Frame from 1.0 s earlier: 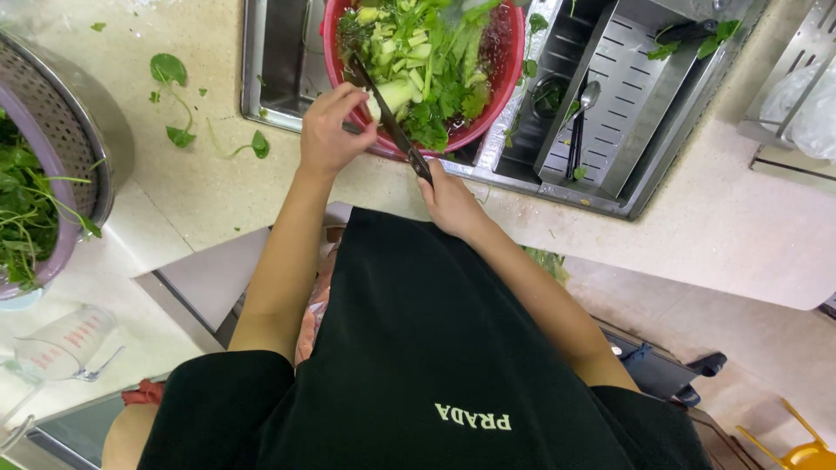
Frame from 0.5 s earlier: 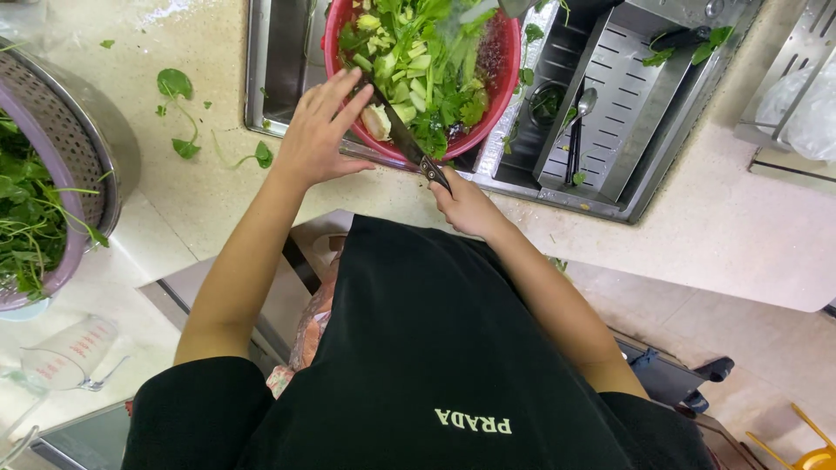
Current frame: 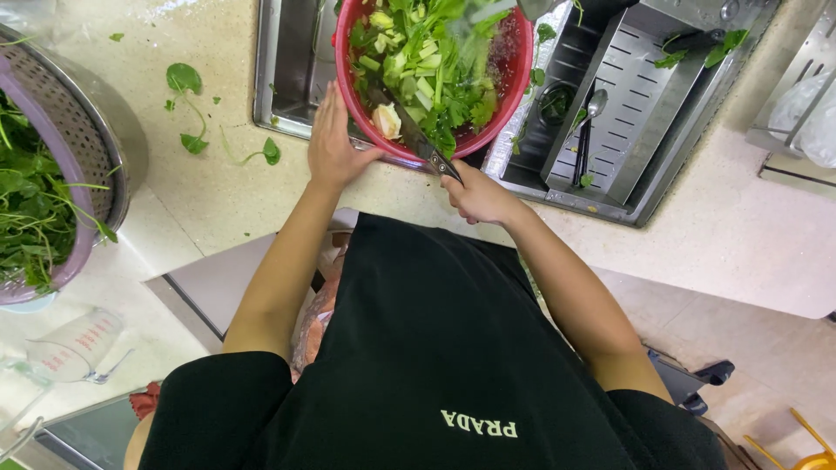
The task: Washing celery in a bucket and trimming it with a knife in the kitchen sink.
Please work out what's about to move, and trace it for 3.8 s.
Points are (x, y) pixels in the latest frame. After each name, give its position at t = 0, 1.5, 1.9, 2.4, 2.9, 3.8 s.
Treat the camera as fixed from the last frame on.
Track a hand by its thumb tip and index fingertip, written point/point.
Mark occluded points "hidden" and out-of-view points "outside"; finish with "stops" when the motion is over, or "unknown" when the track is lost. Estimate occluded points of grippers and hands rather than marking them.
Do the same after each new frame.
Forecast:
black-handled kitchen knife: (422, 144) (430, 155) (435, 153) (441, 150) (431, 156) (437, 160)
pale celery base piece: (387, 121) (387, 121) (387, 121) (387, 121) (406, 123) (399, 135)
left hand: (387, 154)/(335, 84) (399, 156)/(339, 87) (395, 153)/(335, 81) (398, 152)/(341, 79) (399, 155)/(398, 126) (404, 146)/(404, 124)
right hand: (442, 177)/(444, 180) (437, 171)/(444, 185) (451, 171)/(460, 184) (453, 176)/(462, 185) (450, 185)/(463, 179) (452, 178)/(456, 193)

